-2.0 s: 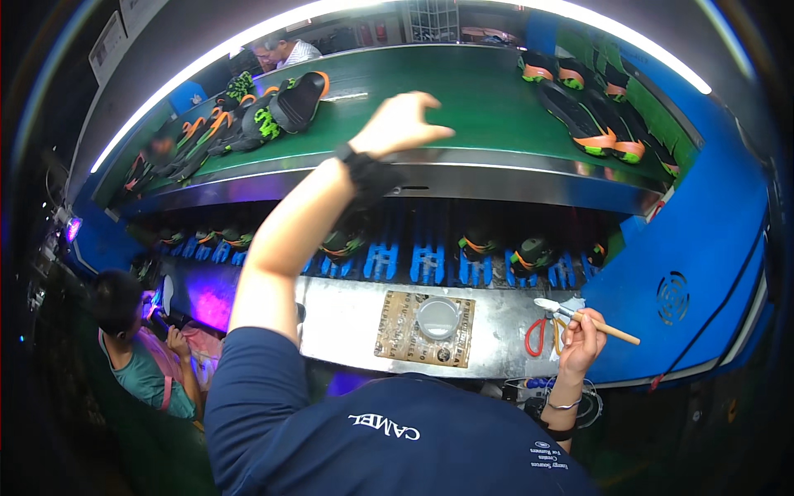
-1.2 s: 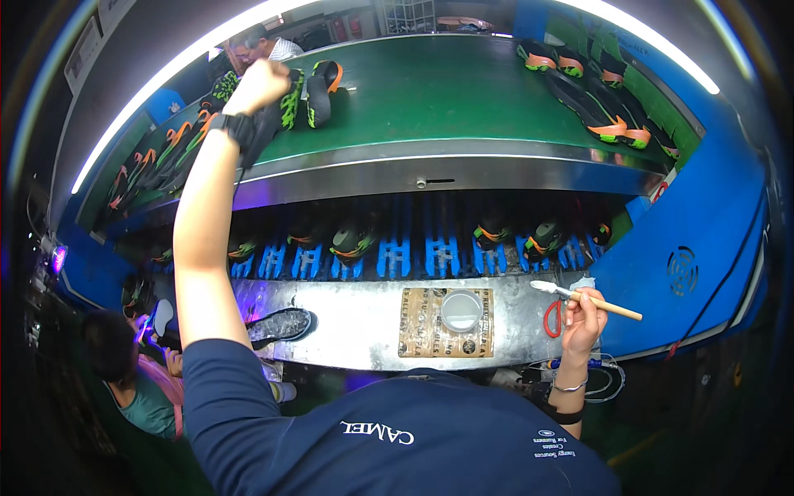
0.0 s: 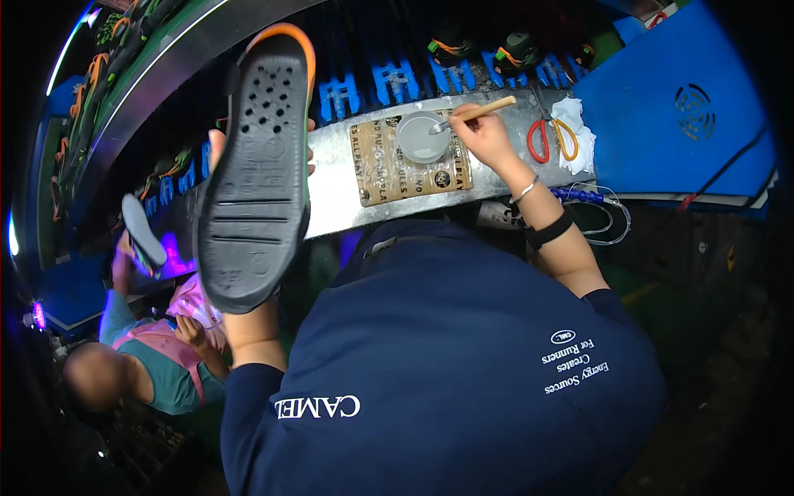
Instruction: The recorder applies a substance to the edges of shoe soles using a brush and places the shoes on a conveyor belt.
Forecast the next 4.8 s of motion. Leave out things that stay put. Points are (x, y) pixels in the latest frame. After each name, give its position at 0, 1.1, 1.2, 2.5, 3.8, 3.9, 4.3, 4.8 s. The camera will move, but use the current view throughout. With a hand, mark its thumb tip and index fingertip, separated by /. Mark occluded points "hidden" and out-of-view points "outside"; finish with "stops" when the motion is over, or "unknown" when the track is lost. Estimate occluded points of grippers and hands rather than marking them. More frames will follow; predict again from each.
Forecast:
wooden-handled glue brush: (475, 113) (462, 75) (458, 78) (471, 55) (452, 109) (449, 114) (430, 130) (598, 87)
black shoe sole with orange and green trim: (258, 174) (274, 198) (272, 199) (261, 188) (309, 177) (313, 175) (321, 167) outside
left hand: (207, 130)/(295, 111) (276, 114)/(313, 116) (276, 113)/(313, 115) (288, 110)/(323, 110) (309, 89)/(338, 88) (315, 86)/(345, 90) (312, 85)/(339, 77) unknown
right hand: (454, 121)/(455, 121) (425, 81)/(421, 75) (422, 86)/(420, 80) (437, 60)/(429, 51) (411, 143)/(397, 133) (408, 151)/(392, 143) (384, 175)/(370, 170) (608, 87)/(591, 80)

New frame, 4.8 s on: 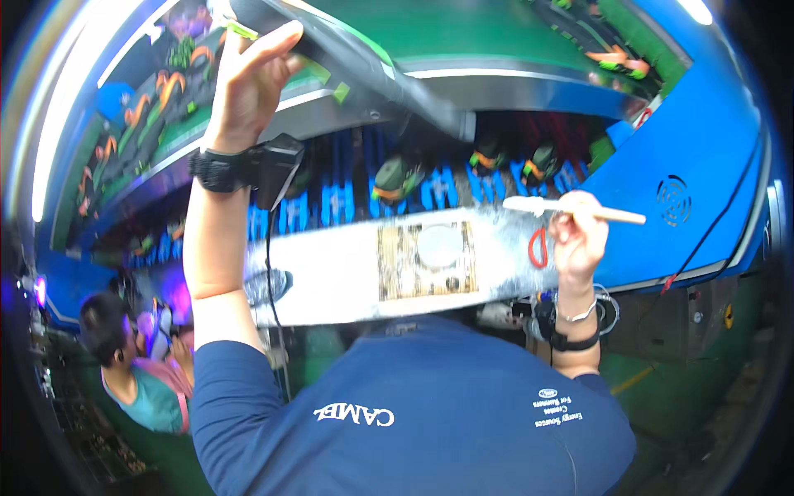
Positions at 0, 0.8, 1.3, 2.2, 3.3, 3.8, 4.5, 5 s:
wooden-handled glue brush: (576, 210) (617, 249) (584, 227) (575, 252) (506, 235) (479, 237) (488, 223) (487, 224)
black shoe sole with orange and green trim: (354, 64) outside outside stops
black shoe sole with orange and green trim: hidden (286, 34) (283, 38) (368, 42) (248, 131) (294, 236) (332, 199) (331, 196)
left hand: (274, 41)/(283, 23) (516, 7)/outside (282, 38)/(259, 36) (325, 89)/(291, 42) (196, 126)/(228, 104) (275, 257)/(291, 212) (361, 242)/(346, 209) (362, 238)/(343, 199)
right hand: (583, 209)/(571, 204) (620, 251)/(614, 242) (587, 227)/(578, 219) (577, 251)/(569, 241) (486, 240)/(485, 237) (461, 245)/(462, 243) (456, 228)/(454, 224) (464, 226)/(460, 222)

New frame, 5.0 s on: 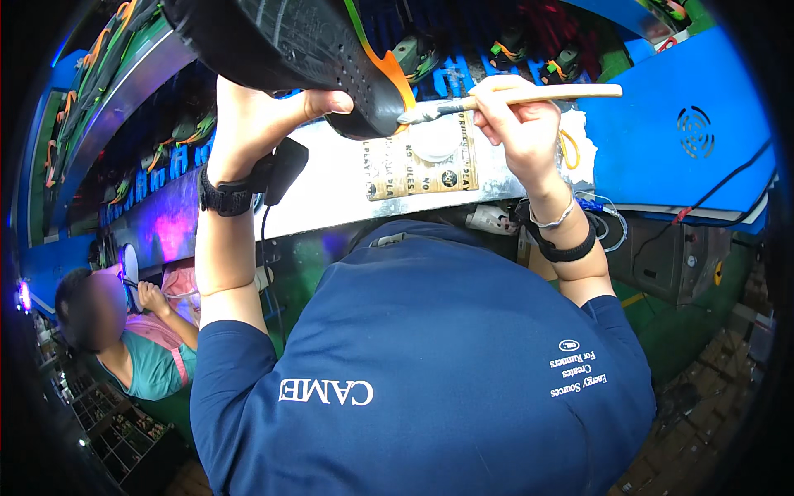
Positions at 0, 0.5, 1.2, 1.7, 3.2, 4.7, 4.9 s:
wooden-handled glue brush: (511, 97) (510, 63) (501, 63) (514, 34) (672, 228) (622, 176) (613, 154)
black shoe sole with orange and green trim: (304, 43) (339, 62) (364, 66) (383, 63) outside outside outside
left hand: (349, 102)/(322, 58) (333, 77)/(316, 23) (363, 67)/(344, 25) (397, 77)/(364, 8) outside outside unknown
right hand: (482, 97)/(477, 92) (470, 67)/(469, 58) (448, 66)/(454, 62) (461, 31)/(463, 22) (671, 213)/(666, 206) (617, 165)/(613, 159) (603, 142)/(600, 139)

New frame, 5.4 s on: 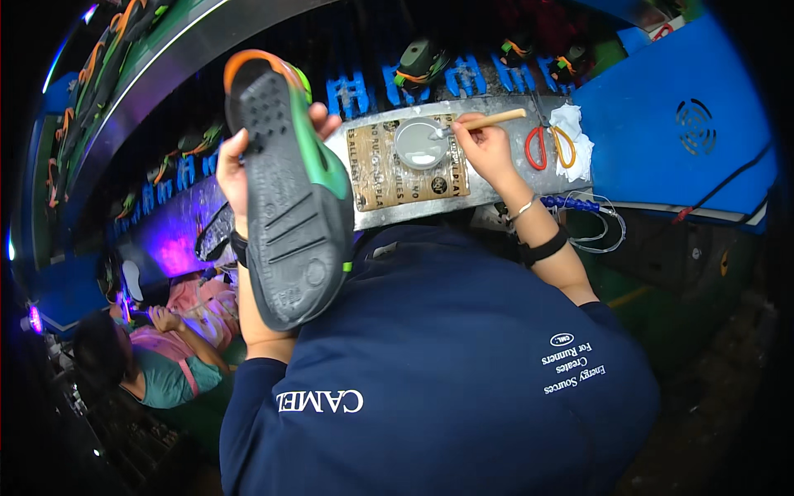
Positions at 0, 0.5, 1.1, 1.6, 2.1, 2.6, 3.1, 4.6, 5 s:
wooden-handled glue brush: (481, 122) (465, 127) (459, 80) (454, 70) (462, 106) (472, 82) (466, 118) (605, 131) (610, 134)
black shoe sole with orange and green trim: (288, 192) (289, 183) (310, 209) (303, 211) (326, 199) (326, 202) (321, 199) outside outside
left hand: (239, 137)/(299, 89) (241, 157)/(280, 146) (294, 136)/(325, 137) (293, 137)/(325, 140) (301, 127)/(330, 108) (304, 123)/(333, 99) (308, 114)/(336, 97) unknown
right hand: (455, 128)/(458, 128) (447, 137)/(451, 136) (420, 87)/(419, 81) (414, 80)/(411, 74) (428, 110)/(429, 106) (427, 89)/(425, 79) (422, 131)/(415, 126) (611, 133)/(602, 118) (611, 134)/(604, 124)

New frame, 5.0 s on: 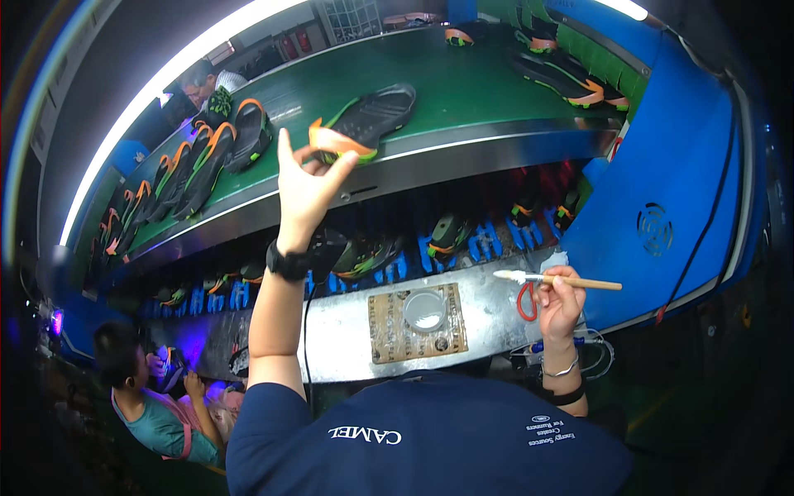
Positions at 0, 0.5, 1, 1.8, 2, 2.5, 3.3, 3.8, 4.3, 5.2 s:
wooden-handled glue brush: (558, 280) (580, 281) (531, 264) (516, 298) (489, 298) (459, 295) (430, 272) (426, 274) (431, 299) (417, 299)
black shoe sole with orange and green trim: (366, 120) (409, 41) (399, 38) stops
black shoe sole with orange and green trim: (249, 134) (249, 134) (248, 133) (256, 210) (261, 303) (318, 348) (316, 362) (309, 363) (316, 360) (327, 353)
left hand: (350, 156)/(287, 131) (450, 94)/(417, 91) (257, 154)/(237, 158) (269, 168)/(278, 170) (246, 258)/(277, 253) (286, 335)/(305, 324) (307, 308)/(331, 311) (309, 307)/(332, 310) (310, 304)/(331, 303) (322, 293)/(346, 292)
right hand: (559, 280)/(553, 273) (581, 280)/(575, 272) (532, 263)/(524, 258) (512, 295)/(508, 288) (468, 300)/(468, 297) (441, 303)/(443, 300) (405, 279)/(404, 275) (403, 280)/(398, 279) (408, 305)/(406, 305) (394, 311)/(390, 310)

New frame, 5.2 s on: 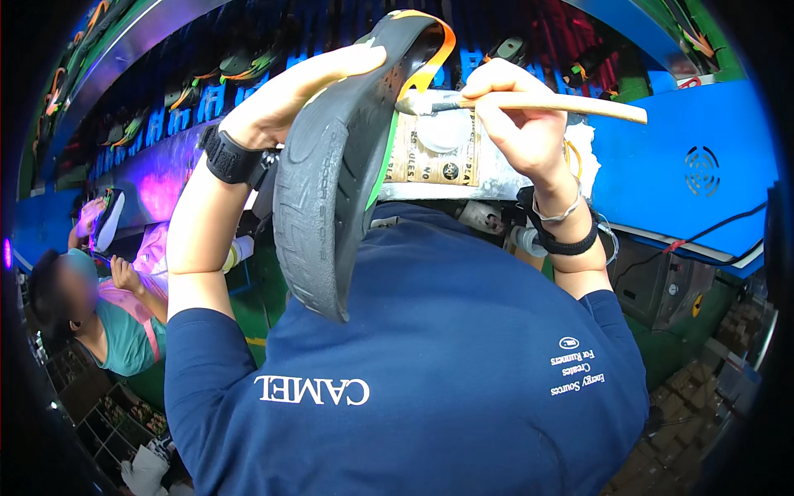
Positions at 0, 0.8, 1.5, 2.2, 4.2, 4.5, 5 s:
wooden-handled glue brush: (524, 102) (509, 155) (543, 84) (628, 147) (597, 183) (599, 173) (611, 190)
black shoe sole with orange and green trim: (347, 161) (359, 149) (354, 123) hidden hidden hidden hidden
left hand: (369, 55)/(391, 68) (382, 50)/(392, 59) (394, 24)/(411, 47) unknown
right hand: (478, 108)/(472, 106) (464, 173)/(455, 172) (551, 83)/(537, 72) (631, 148)/(625, 138) (602, 182)/(594, 169) (606, 174)/(597, 162) (617, 190)/(611, 177)

